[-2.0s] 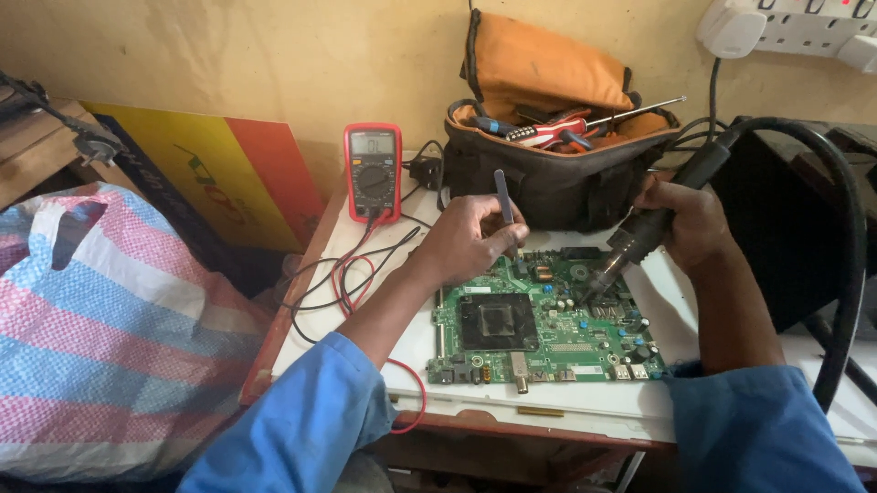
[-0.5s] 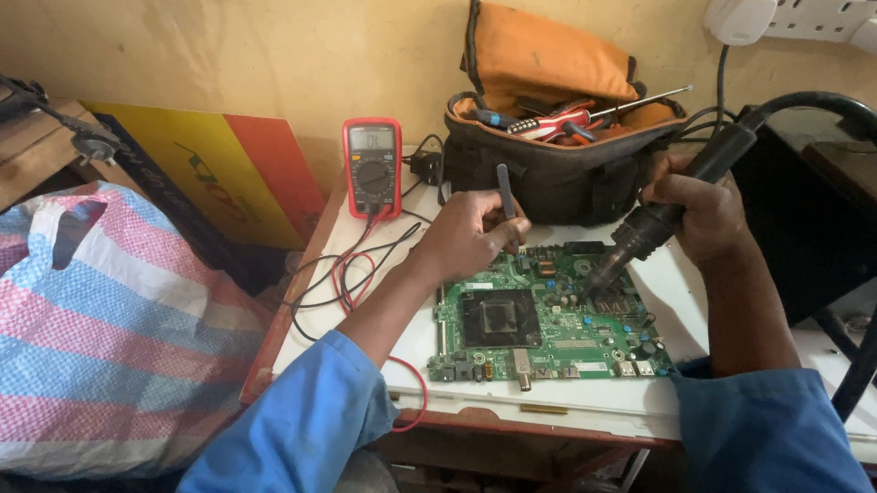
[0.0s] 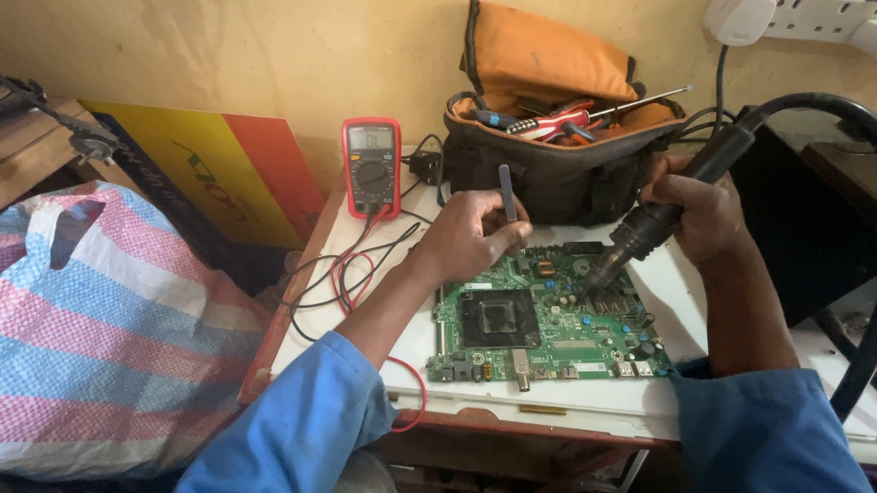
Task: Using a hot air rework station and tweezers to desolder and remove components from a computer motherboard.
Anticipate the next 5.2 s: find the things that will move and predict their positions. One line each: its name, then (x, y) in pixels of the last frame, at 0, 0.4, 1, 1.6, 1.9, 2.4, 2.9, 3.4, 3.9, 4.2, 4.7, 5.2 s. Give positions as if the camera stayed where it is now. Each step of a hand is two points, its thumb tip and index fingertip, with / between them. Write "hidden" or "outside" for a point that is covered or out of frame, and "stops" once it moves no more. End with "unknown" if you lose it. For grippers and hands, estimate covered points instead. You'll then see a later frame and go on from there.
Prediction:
metal tweezers: (511, 210) (540, 234) (552, 247) (553, 249) (552, 249) (549, 245) (543, 239) (540, 240) (537, 238) (524, 225) (504, 209) (506, 209)
black hot air gun handpiece: (667, 208) (669, 207) (671, 204) (667, 206) (666, 207) (666, 207) (665, 208) (660, 205) (656, 205) (654, 204) (636, 204) (629, 205)
left hand: (527, 228)/(526, 236) (563, 257)/(555, 250) (574, 270)/(568, 259) (573, 270)/(567, 262) (574, 268)/(566, 265) (570, 265)/(563, 260) (565, 254)/(558, 253) (561, 260)/(553, 254) (557, 260)/(548, 255) (546, 239)/(537, 240) (524, 217)/(522, 226) (519, 214)/(520, 226)
right hand: (648, 189)/(663, 204) (650, 191)/(662, 201) (653, 195)/(654, 203) (644, 194)/(660, 204) (645, 194)/(664, 205) (644, 194)/(655, 205) (642, 192)/(658, 206) (640, 195)/(657, 206) (634, 193)/(651, 207) (630, 187)/(656, 205) (616, 191)/(620, 191) (614, 193)/(616, 194)

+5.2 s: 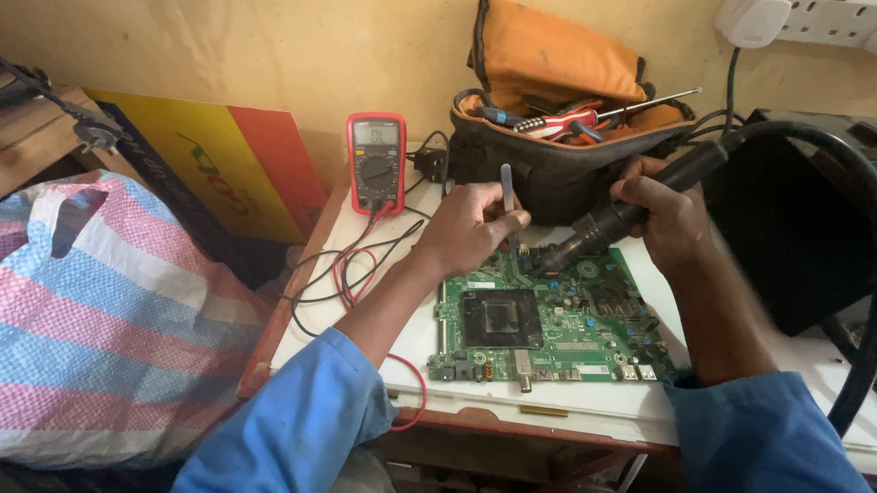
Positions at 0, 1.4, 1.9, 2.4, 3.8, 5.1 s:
black hot air gun handpiece: (634, 207) (627, 207) (626, 207) (623, 210) (615, 218) (613, 221)

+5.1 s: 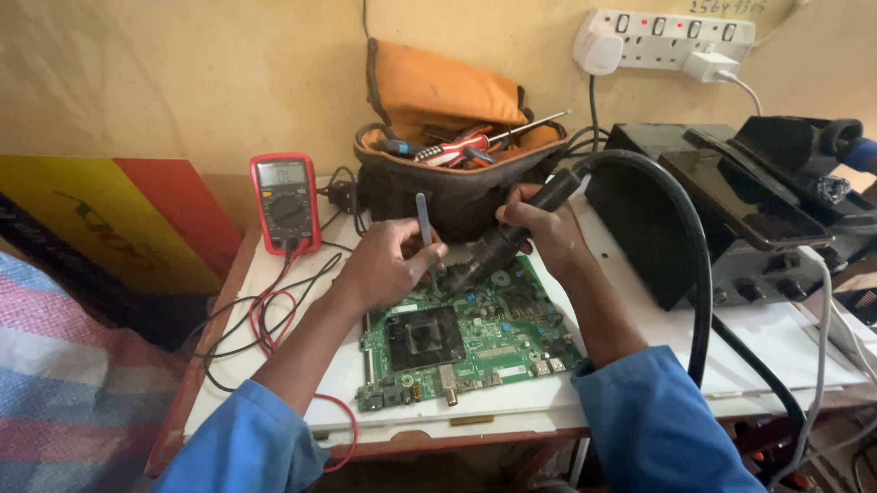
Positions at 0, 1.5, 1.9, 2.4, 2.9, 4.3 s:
left hand: (442, 246)/(440, 253) (441, 250)/(440, 257) (436, 244)/(436, 251) (425, 243)/(428, 249) (430, 247)/(431, 250) (426, 262)/(426, 261)
right hand: (501, 215)/(509, 219) (501, 215)/(508, 221) (501, 216)/(509, 221) (519, 215)/(529, 225) (520, 217)/(525, 224) (520, 221)/(521, 224)

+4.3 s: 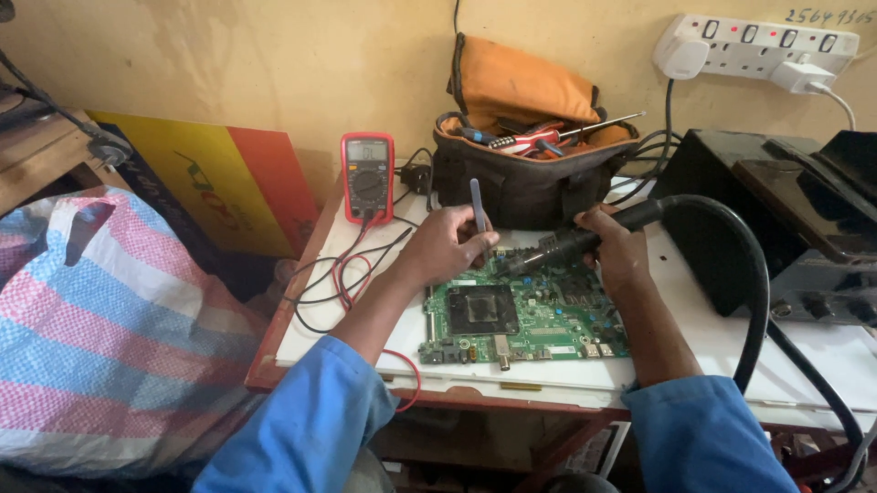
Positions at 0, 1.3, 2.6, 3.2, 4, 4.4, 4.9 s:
metal tweezers: (480, 218) (461, 209) (454, 200) (458, 211) (457, 213) (456, 212) (472, 214)
left hand: (492, 241)/(491, 241) (471, 228)/(467, 231) (465, 206)/(464, 221) (470, 226)/(469, 231) (466, 229)/(465, 230) (465, 234)/(464, 203) (479, 232)/(479, 222)

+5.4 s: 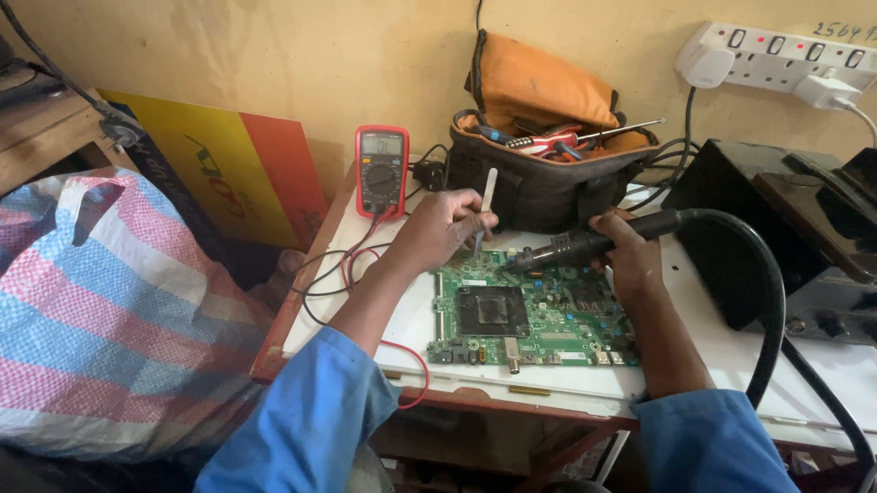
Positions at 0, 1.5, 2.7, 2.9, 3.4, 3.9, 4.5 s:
left hand: (497, 218)/(489, 224) (490, 221)/(486, 220) (500, 222)/(494, 218) (508, 229)/(501, 226) stops

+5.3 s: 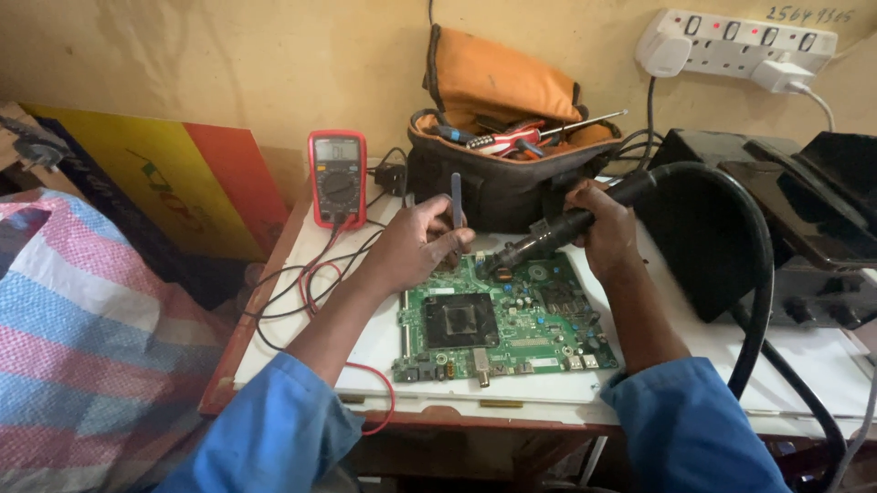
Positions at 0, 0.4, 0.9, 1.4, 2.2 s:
left hand: (474, 233)/(467, 232) (474, 236)/(466, 232) (467, 236)/(461, 232) (457, 232)/(451, 224) (457, 233)/(456, 227)

